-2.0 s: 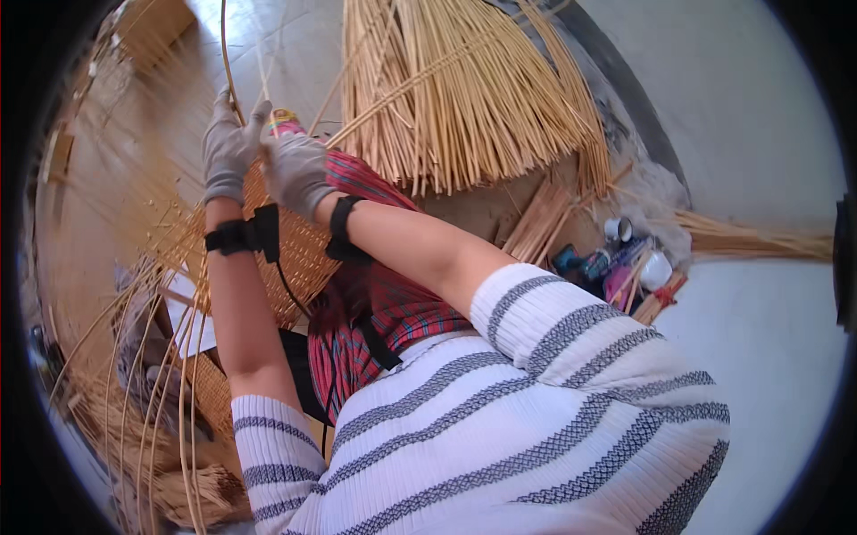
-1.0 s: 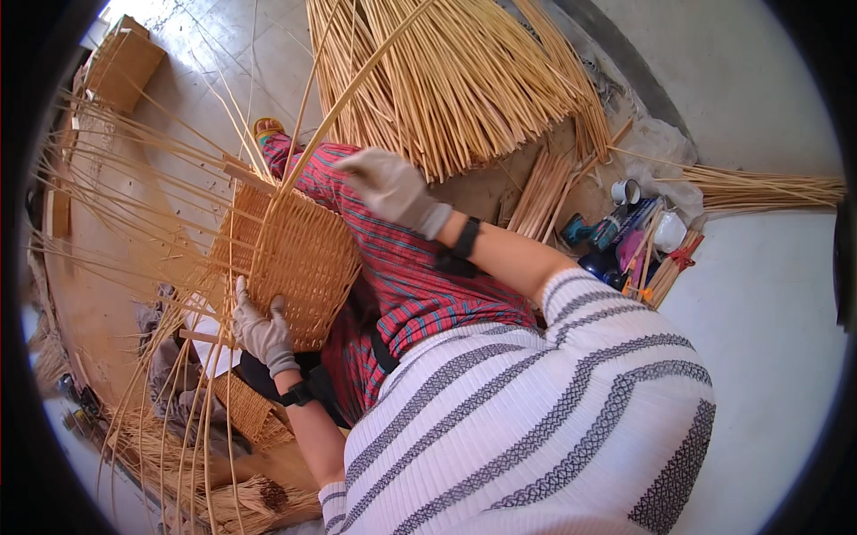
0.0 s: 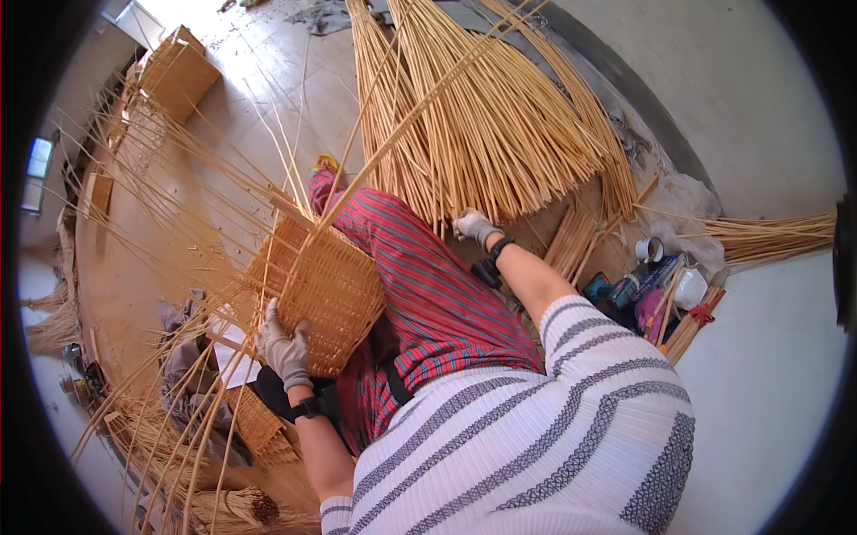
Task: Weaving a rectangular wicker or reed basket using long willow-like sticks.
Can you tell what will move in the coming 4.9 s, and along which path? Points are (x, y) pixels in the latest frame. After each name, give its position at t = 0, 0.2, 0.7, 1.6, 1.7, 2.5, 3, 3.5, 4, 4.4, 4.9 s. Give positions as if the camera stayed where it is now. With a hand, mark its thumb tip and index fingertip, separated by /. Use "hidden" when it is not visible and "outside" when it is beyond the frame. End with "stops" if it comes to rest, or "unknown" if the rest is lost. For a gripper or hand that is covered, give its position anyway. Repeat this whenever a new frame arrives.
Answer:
long willow stick: hidden (461, 169) (366, 265) (429, 434) (433, 442) (377, 525) (381, 502) (420, 406) (357, 322) (405, 382) (381, 357)
left hand: (302, 326)/(270, 299) (303, 327)/(267, 302) (356, 347)/(364, 346) (253, 408)/(254, 397) (256, 404)/(258, 393) (264, 364)/(266, 368) (270, 354)/(266, 351) (274, 350)/(265, 342) (278, 351)/(250, 348) (283, 354)/(256, 322) (292, 353)/(276, 330)
right hand: (450, 221)/(453, 224) (465, 181)/(455, 192) (373, 360)/(381, 364) (308, 484)/(310, 473) (311, 488)/(313, 476) (272, 353)/(276, 333) (263, 352)/(267, 342) (271, 423)/(287, 413) (283, 384)/(304, 387) (302, 402)/(300, 396) (306, 371)/(321, 368)

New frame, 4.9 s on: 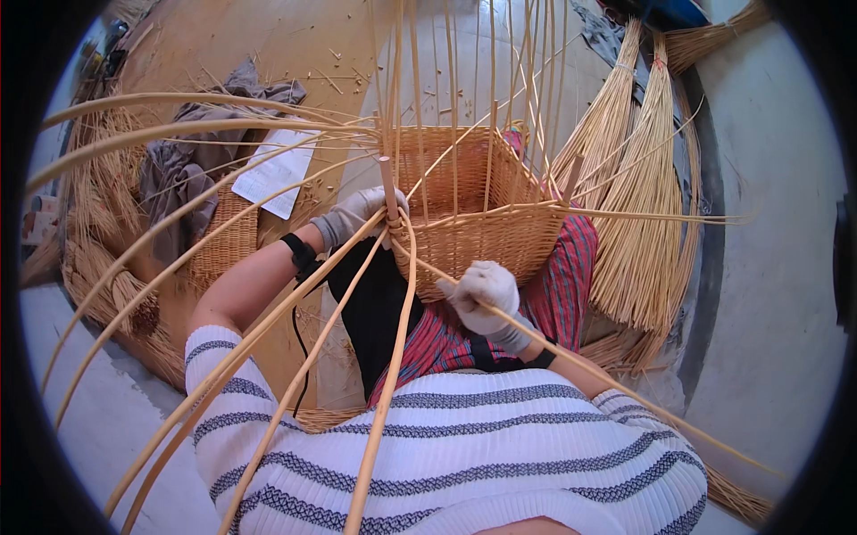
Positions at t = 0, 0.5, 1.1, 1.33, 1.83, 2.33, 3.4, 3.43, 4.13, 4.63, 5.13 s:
rectangular wicker basket: (471, 211) (470, 215) (471, 220) (477, 215) (478, 220) (475, 222) (477, 217) (476, 217) (490, 224) (469, 212) (479, 222)
long willow stick: (556, 348) (584, 211) (565, 239) (532, 353) (409, 136) (467, 155) (519, 152) (521, 169) (636, 216) hidden hidden
left hand: (392, 246)/(406, 215) (409, 238)/(406, 204) (428, 231)/(400, 198) (427, 230)/(400, 197) (419, 215)/(398, 197) (413, 220)/(392, 197) (456, 192)/(451, 207) (457, 194)/(452, 207) (442, 172)/(436, 163) (504, 181)/(493, 196) (472, 218)/(468, 200)
right hand: (441, 290)/(469, 304) (469, 219)/(488, 222) (464, 221)/(481, 234) (434, 263)/(450, 265) (405, 122)/(424, 68) (450, 146)/(457, 127) (500, 137)/(515, 113) (513, 151)/(523, 132) (589, 200)/(599, 198) (524, 92)/(547, 54) (536, 235)/(527, 235)

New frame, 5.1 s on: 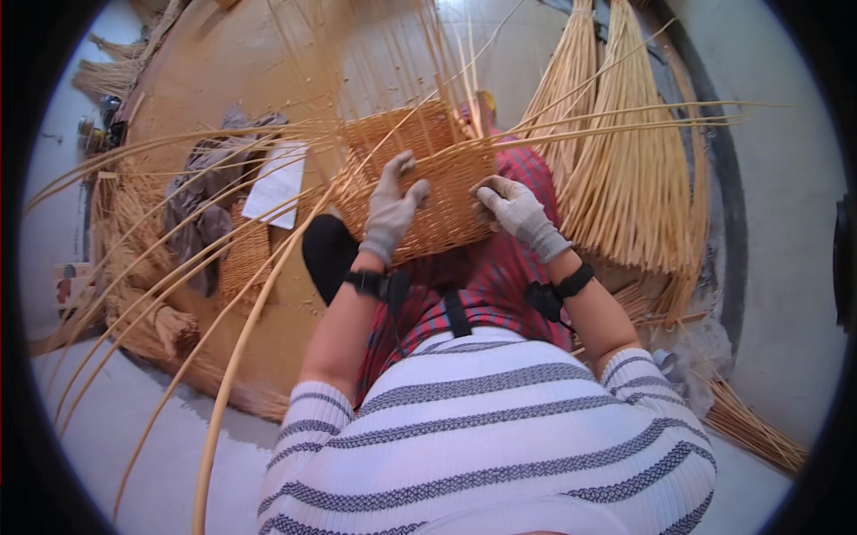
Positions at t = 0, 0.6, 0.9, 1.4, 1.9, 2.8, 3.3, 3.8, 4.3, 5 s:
left hand: (415, 180)/(410, 166) (353, 229)/(333, 204) (351, 228)/(335, 201) (348, 228)/(336, 201) (362, 216)/(344, 195) (368, 168)/(375, 180) (367, 176)/(363, 162) (419, 148)/(421, 164) (413, 138)/(410, 129) (470, 138)/(466, 134)
right hand: (480, 180)/(474, 184) (329, 139)/(377, 132) (323, 121)/(331, 122) (294, 120)/(299, 98) (417, 151)/(406, 167) (341, 100)/(330, 71) (475, 134)/(473, 132) (405, 76)/(396, 49) (520, 120)/(520, 121) (511, 120)/(511, 113)

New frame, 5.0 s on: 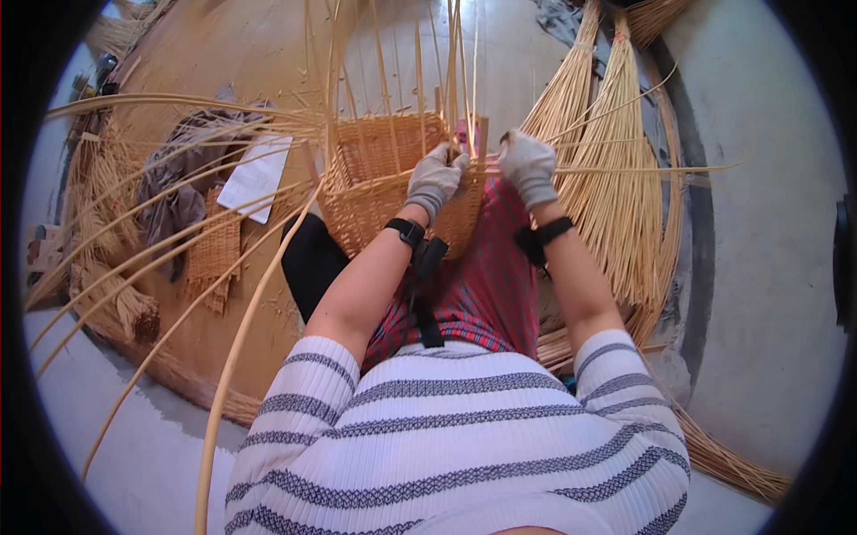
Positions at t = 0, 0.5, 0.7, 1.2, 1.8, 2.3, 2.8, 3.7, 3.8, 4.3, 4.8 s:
left hand: (463, 157)/(458, 152) (293, 216)/(290, 214) (290, 237)/(297, 225) (310, 164)/(292, 147) (349, 193)/(331, 181) (347, 181)/(333, 178) (336, 197)/(319, 187) (394, 156)/(377, 148) (392, 155)/(371, 141) (437, 152)/(434, 164) (452, 135)/(426, 128)
right hand: (505, 145)/(505, 138) (363, 230)/(352, 213) (290, 341)/(268, 317) (358, 255)/(358, 253) (432, 152)/(433, 146) (313, 84)/(308, 59) (455, 159)/(462, 159) (467, 149)/(463, 147) (457, 148)/(455, 145) (455, 103)/(454, 85) (500, 145)/(500, 135)

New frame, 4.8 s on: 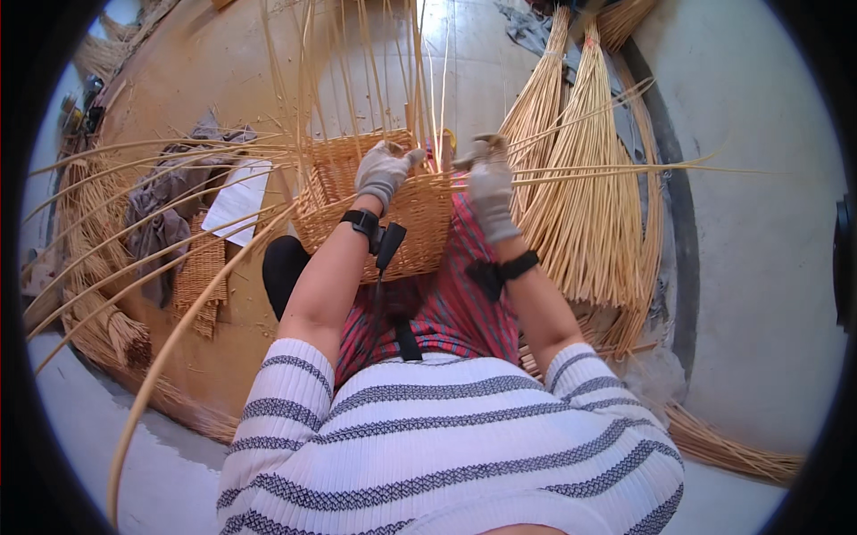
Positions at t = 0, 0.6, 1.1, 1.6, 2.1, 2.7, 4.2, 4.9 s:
left hand: (419, 153)/(395, 147) (307, 221)/(288, 217) (311, 234)/(290, 210) (310, 235)/(291, 216) (316, 237)/(301, 220) (336, 196)/(335, 200) (375, 170)/(372, 169) (430, 162)/(429, 178)
right hand: (465, 159)/(463, 149) (316, 174)/(319, 160) (296, 151)/(298, 160) (268, 117)/(280, 89) (357, 180)/(340, 194) (364, 156)/(370, 136) (451, 161)/(448, 158) (506, 104)/(511, 91)

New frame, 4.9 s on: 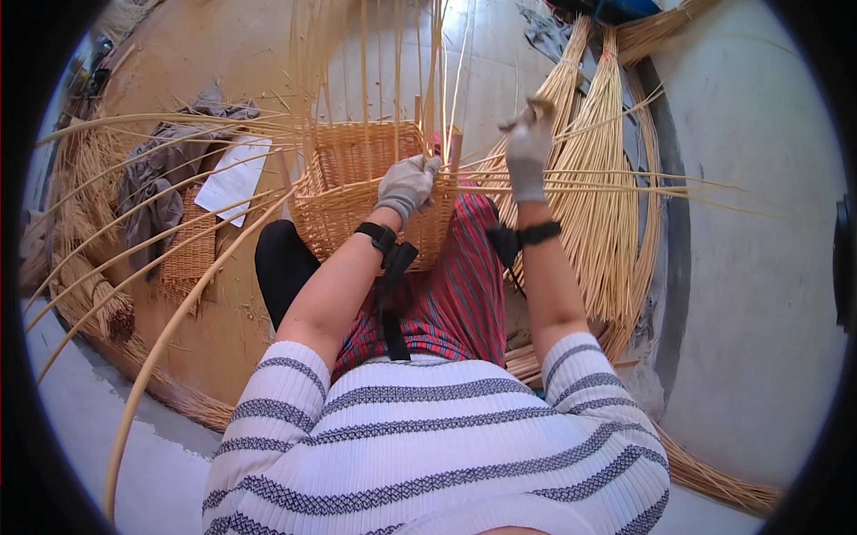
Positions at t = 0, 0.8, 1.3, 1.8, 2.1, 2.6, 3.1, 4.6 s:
left hand: (437, 159)/(434, 175) (441, 203)/(456, 156) (346, 149)/(367, 150) (451, 176)/(452, 148) (262, 218)/(263, 217) (275, 242)/(272, 225) (282, 192)/(275, 170) (315, 199)/(304, 197)
right hand: (523, 110)/(530, 97) (529, 157)/(542, 136) (434, 177)/(448, 160) (441, 167)/(460, 159) (447, 156)/(467, 142) (260, 362)/(266, 335) (387, 184)/(376, 187) (399, 159)/(408, 143)

